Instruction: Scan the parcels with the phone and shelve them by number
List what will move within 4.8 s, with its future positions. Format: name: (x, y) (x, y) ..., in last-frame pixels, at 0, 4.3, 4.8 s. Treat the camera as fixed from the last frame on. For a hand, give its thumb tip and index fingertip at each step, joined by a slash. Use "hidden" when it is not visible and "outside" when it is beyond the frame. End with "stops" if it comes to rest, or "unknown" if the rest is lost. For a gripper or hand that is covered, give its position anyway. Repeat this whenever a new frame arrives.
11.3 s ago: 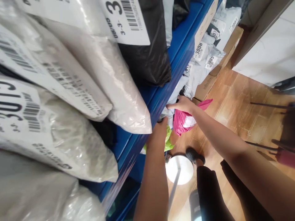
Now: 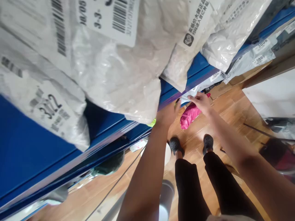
pink plastic parcel: (190, 114) hidden (130, 134)
right hand: (187, 96)/(194, 101) outside outside

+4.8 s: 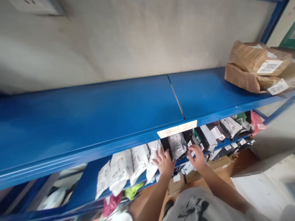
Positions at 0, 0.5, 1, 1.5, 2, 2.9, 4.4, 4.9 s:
white labelled plastic parcel: (154, 158) (154, 158) (158, 160) (163, 157) (159, 161) (154, 163) (151, 165) (150, 166)
left hand: (173, 158)/(167, 150) (170, 160)/(167, 159) (170, 157)/(173, 154) (161, 152)/(160, 148) (154, 159)/(157, 149) (146, 161)/(142, 165) (153, 165)/(151, 158) (150, 164)/(149, 160)
right hand: (189, 152)/(187, 146) (177, 149)/(183, 140) (182, 147)/(182, 144) (172, 154)/(170, 150) (159, 168)/(158, 151) (163, 159)/(160, 154) unknown

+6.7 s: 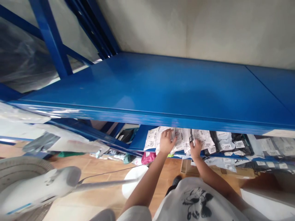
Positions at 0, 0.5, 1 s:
left hand: (176, 136)/(174, 131) (192, 136)/(190, 132) (197, 141)/(195, 143)

